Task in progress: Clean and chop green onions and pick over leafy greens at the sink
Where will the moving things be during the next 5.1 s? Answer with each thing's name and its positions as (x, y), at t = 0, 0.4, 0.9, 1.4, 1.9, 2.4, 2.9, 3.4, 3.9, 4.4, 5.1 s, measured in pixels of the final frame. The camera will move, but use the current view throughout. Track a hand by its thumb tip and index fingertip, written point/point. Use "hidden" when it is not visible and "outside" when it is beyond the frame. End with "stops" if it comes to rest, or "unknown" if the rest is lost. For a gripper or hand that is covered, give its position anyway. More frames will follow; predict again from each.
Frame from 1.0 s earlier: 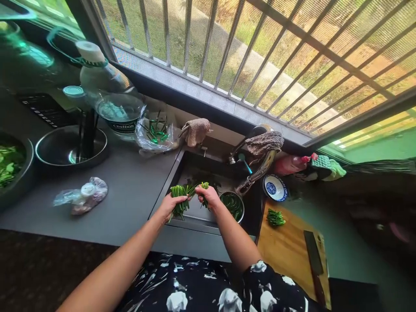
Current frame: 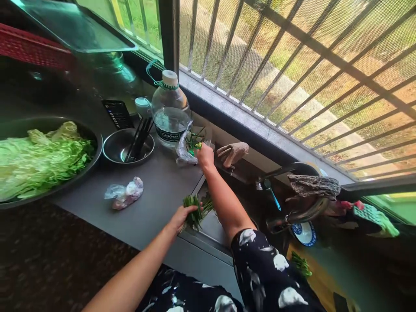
bunch of cut green stems: (193, 211) (200, 210) (213, 218) (216, 221) (217, 222) (216, 220) (212, 219) (214, 223) (205, 207) (213, 211) (227, 218)
bunch of cut green stems: (198, 147) (218, 203) (227, 215) (232, 221) (233, 223) (235, 222) (236, 224) (234, 222) (222, 211) (219, 215) (249, 231)
left hand: (199, 208)/(200, 205) (208, 210)/(208, 203) (222, 220)/(221, 211) (226, 223)/(224, 214) (228, 225)/(224, 216) (227, 222)/(221, 213) (223, 220)/(218, 211) (225, 226)/(221, 218) (216, 206)/(209, 199) unknown
right hand: (198, 151)/(198, 150) (209, 201)/(212, 202) (222, 214)/(223, 213) (226, 221)/(226, 217) (228, 219)/(227, 218) (229, 218)/(228, 217) (232, 215)/(233, 218) (225, 215)/(227, 217) (217, 215)/(222, 214) (215, 215)/(218, 214) (244, 221)/(243, 219)

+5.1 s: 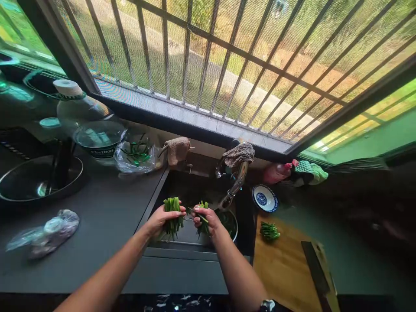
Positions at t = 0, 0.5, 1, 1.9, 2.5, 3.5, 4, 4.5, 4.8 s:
bunch of cut green stems: (173, 214) (176, 223) (177, 225) (178, 230) (176, 233) (175, 227) (174, 226) (171, 228) (167, 226)
bunch of cut green stems: (203, 218) (202, 220) (198, 216) (196, 220) (200, 217) (196, 215) (197, 217) (193, 216) (193, 219)
left hand: (182, 213)/(181, 203) (188, 220)/(185, 214) (183, 225)/(187, 215) (190, 227)/(189, 220) (188, 233)/(184, 228) (179, 226)/(185, 215) (185, 220)/(182, 214) (183, 224)/(180, 214) (180, 222)/(176, 212)
right hand: (195, 211)/(196, 209) (197, 207)/(192, 212) (189, 214)/(192, 212) (186, 219)/(190, 217) (190, 212)/(194, 211) (185, 214)/(189, 213) (187, 215)/(189, 214) (187, 224)/(186, 216) (193, 224)/(190, 221)

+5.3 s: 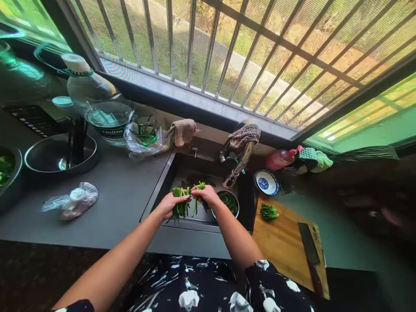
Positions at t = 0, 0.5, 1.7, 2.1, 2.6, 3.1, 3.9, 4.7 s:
bunch of cut green stems: (180, 201) (183, 202) (181, 201) (180, 200) (176, 201) (165, 198) (151, 194) (144, 185)
bunch of cut green stems: (200, 193) (199, 191) (201, 194) (202, 195) (197, 194) (181, 194) (166, 165) (168, 173)
left hand: (190, 197)/(188, 192) (191, 199)/(191, 193) (192, 197)/(189, 194) (186, 196)/(189, 191) (186, 195)/(185, 191) (175, 193)/(174, 189) (158, 189)/(159, 186) (148, 180)/(153, 172)
right hand: (192, 192)/(192, 192) (188, 192)/(189, 189) (194, 191)/(196, 192) (195, 192)/(197, 192) (191, 191)/(193, 192) (178, 194)/(180, 194) (157, 163)/(160, 165) (158, 172)/(158, 172)

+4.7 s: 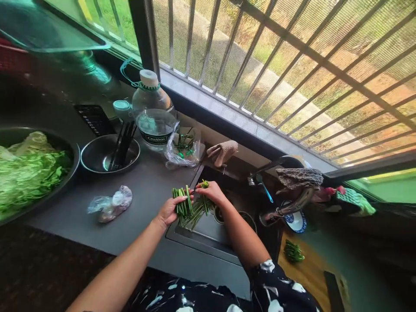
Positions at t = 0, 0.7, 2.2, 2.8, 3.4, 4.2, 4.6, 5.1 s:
bunch of cut green stems: (182, 202) (179, 206) (210, 222) (206, 221) (206, 223) (204, 223) (200, 220) (183, 177)
bunch of cut green stems: (205, 192) (187, 142) (229, 219) (228, 218) (227, 220) (222, 223) (227, 222) (235, 223)
left hand: (187, 197)/(190, 189) (186, 201)/(185, 197) (220, 221)/(216, 215) (217, 218)/(213, 212) (217, 219)/(212, 216) (215, 219)/(210, 214) (211, 214)/(205, 209) (194, 171)/(188, 169)
right hand: (196, 190)/(195, 189) (183, 144)/(186, 139) (219, 216)/(219, 214) (221, 213)/(219, 212) (220, 215)/(219, 214) (215, 222)/(214, 218) (221, 216)/(219, 215) (233, 214)/(230, 212)

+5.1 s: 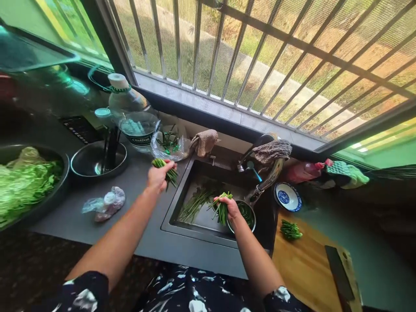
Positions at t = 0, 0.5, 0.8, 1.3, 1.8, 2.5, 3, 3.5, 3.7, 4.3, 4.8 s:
bunch of cut green stems: (165, 170) (180, 167) (197, 191) (200, 194) (201, 198) (198, 200) (183, 184) (162, 147) (164, 149) (192, 181) (205, 198)
bunch of cut green stems: (223, 207) (219, 200) (217, 195) (220, 197) (219, 200) (217, 203) (221, 202) stops
left hand: (175, 163)/(170, 162) (184, 165)/(186, 158) (204, 188)/(205, 182) (210, 193)/(209, 188) (212, 197)/(209, 192) (209, 194)/(203, 191) (190, 179)/(185, 178) (170, 152)/(165, 147) (169, 152)/(164, 147) (198, 179)/(199, 175) (213, 197)/(212, 191)
right hand: (220, 199)/(218, 198) (216, 193)/(215, 190) (211, 188)/(209, 186) (213, 191)/(213, 190) (211, 196)/(213, 195) (208, 200)/(209, 198) (218, 194)/(218, 192) (220, 195)/(219, 194) (219, 196)/(219, 195) (219, 195)/(218, 194) (214, 195)/(214, 192)

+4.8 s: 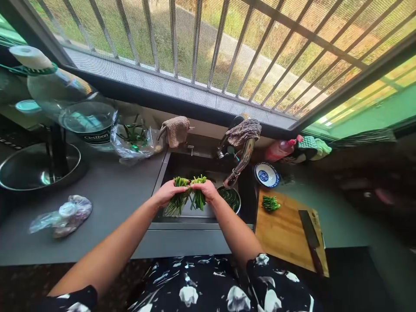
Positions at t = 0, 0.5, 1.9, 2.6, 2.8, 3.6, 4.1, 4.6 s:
bunch of cut green stems: (181, 191) (182, 191) (176, 203) (180, 200) (182, 201) (177, 201) (176, 202) (172, 202)
bunch of cut green stems: (198, 192) (200, 193) (204, 190) (201, 194) (198, 194) (205, 195) (202, 190) (207, 188)
left hand: (189, 188)/(188, 183) (193, 185)/(191, 185) (188, 198)/(183, 199) (190, 194)/(189, 192) (192, 197)/(191, 194) (188, 196)/(186, 191) (190, 200)/(186, 194) (183, 198)/(181, 192)
right hand: (190, 186)/(191, 183) (191, 189)/(192, 186) (200, 181)/(200, 181) (194, 189)/(195, 186) (191, 189)/(192, 187) (198, 189)/(199, 188) (196, 183)/(197, 184) (204, 180)/(206, 180)

